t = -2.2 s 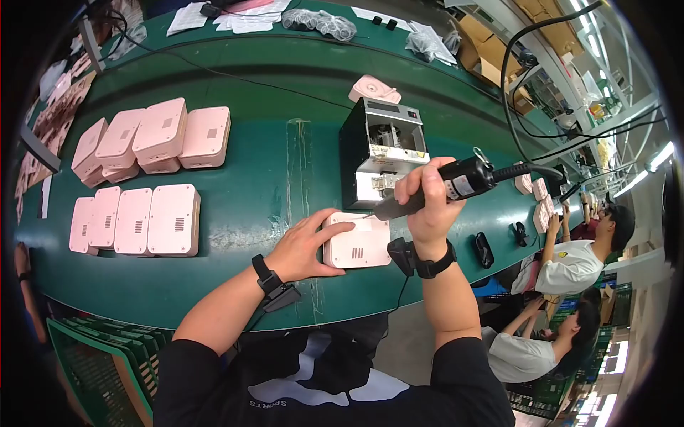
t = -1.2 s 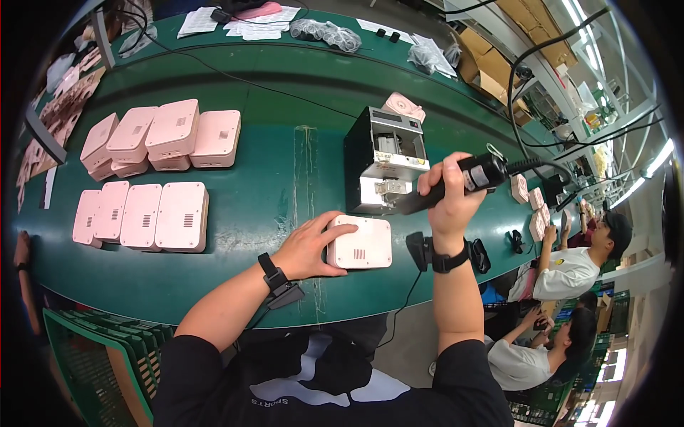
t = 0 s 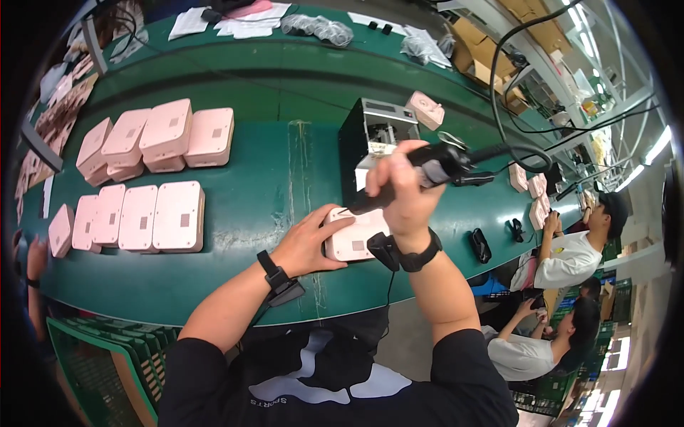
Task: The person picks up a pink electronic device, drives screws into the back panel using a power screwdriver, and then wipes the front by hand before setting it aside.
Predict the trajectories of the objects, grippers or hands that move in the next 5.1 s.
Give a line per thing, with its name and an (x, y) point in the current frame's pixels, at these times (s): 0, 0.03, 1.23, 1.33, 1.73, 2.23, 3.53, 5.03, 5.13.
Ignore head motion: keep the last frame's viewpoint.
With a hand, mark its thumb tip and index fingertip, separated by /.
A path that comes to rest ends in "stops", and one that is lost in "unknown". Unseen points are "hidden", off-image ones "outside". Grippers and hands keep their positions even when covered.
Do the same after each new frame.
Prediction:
black power screwdriver: (411, 177) (424, 181) (460, 185) (465, 204) (459, 227) (451, 221) (455, 237) (444, 238) (441, 238)
right hand: (408, 158)/(408, 155) (417, 156)/(417, 154) (458, 160)/(453, 162) (464, 180)/(458, 179) (458, 212)/(454, 207) (453, 206)/(451, 200) (465, 224)/(454, 210) (459, 231)/(447, 214) (457, 231)/(445, 215)

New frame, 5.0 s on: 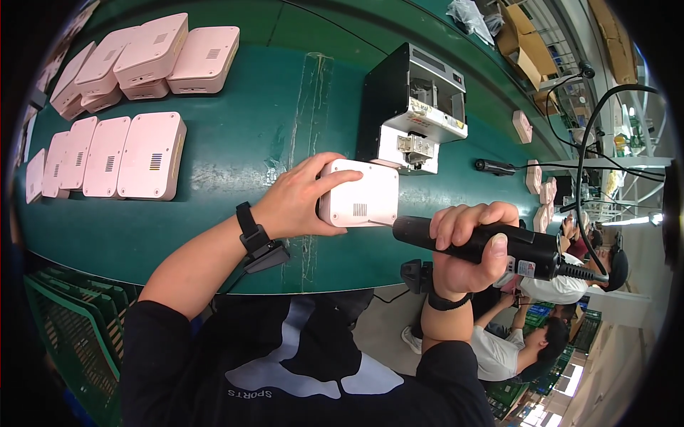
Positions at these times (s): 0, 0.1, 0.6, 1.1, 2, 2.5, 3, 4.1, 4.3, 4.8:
black power screwdriver: (478, 243) (475, 243) (468, 243) (517, 178) (439, 254) (427, 249) (529, 238) (475, 246) (474, 239) (472, 232)
pink electronic device: (359, 194) (359, 194) (358, 195) (368, 203) (351, 199) (350, 198) (345, 227) (431, 42) stops
pink electronic device: (152, 156) (152, 156) (152, 156) (152, 156) (152, 156) (152, 156) (152, 156) (152, 156) (156, 151) (352, 226)
left hand: (339, 229)/(361, 176) (339, 229)/(361, 176) (340, 230)/(359, 175) (340, 230)/(360, 177) (343, 229)/(364, 182) (343, 227)/(364, 183) (317, 214)/(327, 186) (225, 185)/(210, 136) (178, 190)/(162, 145) (317, 256)/(361, 236)
right hand: (500, 241)/(487, 213) (498, 241)/(485, 214) (485, 241)/(472, 216) (532, 154)/(526, 147) (443, 258)/(438, 211) (428, 251)/(427, 216) (560, 226)/(549, 208) (489, 233)/(487, 231) (488, 222)/(486, 219) (475, 211)/(476, 210)

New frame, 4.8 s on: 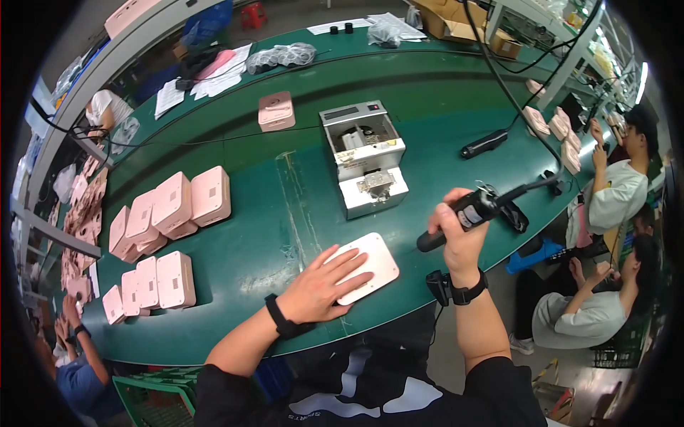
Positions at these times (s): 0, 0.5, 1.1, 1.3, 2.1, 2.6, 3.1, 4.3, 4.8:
black power screwdriver: (457, 221) (441, 144) (434, 165) (437, 172) (433, 172) (410, 161) (400, 181) (408, 134) (350, 198)
pink electronic device: (361, 268) (368, 256) (367, 256) (367, 256) stops
left hand: (347, 302)/(371, 273) (357, 292)/(365, 246) (356, 289)/(362, 246) unknown
right hand: (447, 203)/(450, 201) (426, 108)/(424, 115) (416, 135)/(415, 143) (422, 146)/(420, 151) (421, 149)/(420, 151) (392, 135)/(390, 141) (382, 162)/(382, 163) (393, 104)/(392, 116) (337, 176)/(335, 173)

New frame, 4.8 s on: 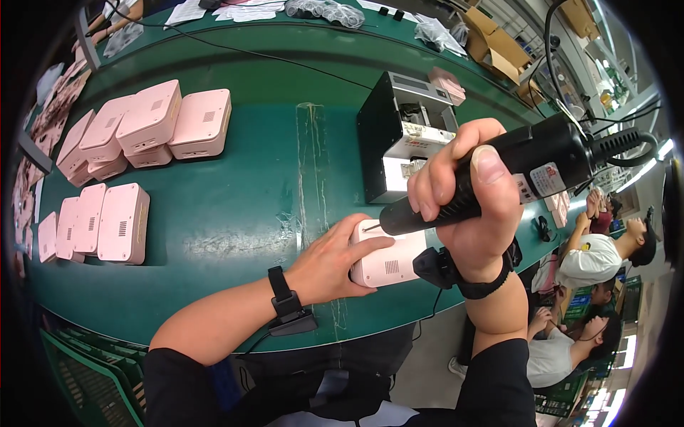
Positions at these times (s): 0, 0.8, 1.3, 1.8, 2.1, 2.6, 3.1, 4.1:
black power screwdriver: (483, 179) (455, 183) (521, 147) (525, 208) (525, 223) (510, 225) (514, 151) (497, 254)
pink electronic device: (389, 253) (384, 250) (384, 235) (383, 236) (388, 235) (384, 234) (385, 238) hidden
left hand: (369, 287)/(391, 241) (370, 287)/(390, 245) (363, 273)/(383, 227) stops
right hand: (490, 147)/(460, 141) (468, 172)/(443, 164) (532, 110)/(514, 112) (540, 176)/(518, 174) (537, 199)/(517, 193) (523, 207)/(505, 201) (520, 115)/(504, 122) (518, 249)/(494, 229)

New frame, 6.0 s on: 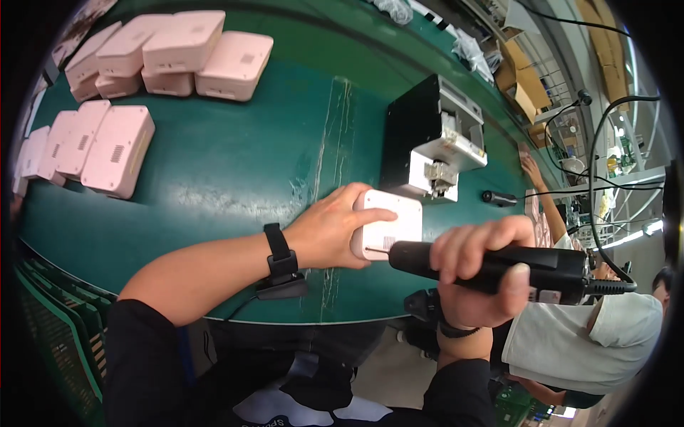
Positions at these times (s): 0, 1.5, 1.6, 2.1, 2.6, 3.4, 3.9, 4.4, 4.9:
black power screwdriver: (489, 268) (496, 259) (496, 262) (502, 260) (494, 260) (531, 191) (527, 220) (515, 217) (532, 186)
pink electronic device: (387, 225) (439, 71) (489, 87) stops
pink electronic device: (118, 151) (118, 151) (118, 151) (205, 182) (380, 249) (386, 244) stops
left hand: (367, 257)/(394, 218) (344, 128)/(347, 89) (345, 133)/(350, 87) (235, 245)/(255, 182) (342, 278)/(401, 262) (350, 275)/(383, 218) (349, 273)/(385, 223) stops
right hand: (532, 271)/(499, 235) (501, 240)/(502, 239) (499, 244)/(501, 241) (501, 244)/(503, 240) (482, 240)/(492, 238) (537, 159)/(529, 159) (532, 194)/(521, 196) (522, 197)/(510, 197) (545, 156)/(535, 156)

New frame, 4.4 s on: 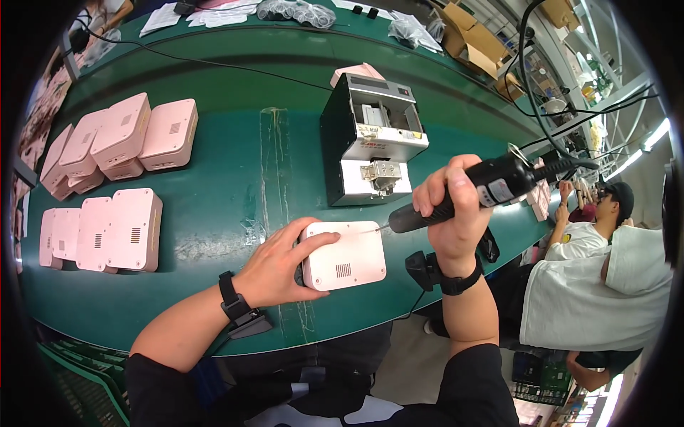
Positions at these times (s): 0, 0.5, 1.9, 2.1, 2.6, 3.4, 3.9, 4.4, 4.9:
black power screwdriver: (462, 194) (472, 153) (478, 150) (474, 156) (461, 190) (448, 196) (472, 174) (478, 167) (487, 232)
pink electronic device: (344, 255) (344, 257) (378, 249) (375, 247) (377, 248) (376, 249) (369, 248) (342, 241) (342, 240)
left hand: (323, 292)/(336, 239) (325, 294)/(337, 239) (353, 282)/(375, 232) (353, 279)/(375, 230) (356, 281)/(379, 230) (356, 280)/(376, 234) (349, 279)/(369, 229) (320, 277)/(335, 223) (317, 276)/(334, 223)
right hand: (461, 171)/(452, 174) (475, 114)/(466, 118) (473, 114)/(468, 113) (466, 119)/(460, 121) (453, 161)/(440, 156) (444, 179)/(433, 170) (468, 141)/(461, 140) (482, 126)/(470, 128) (496, 210)/(477, 201)

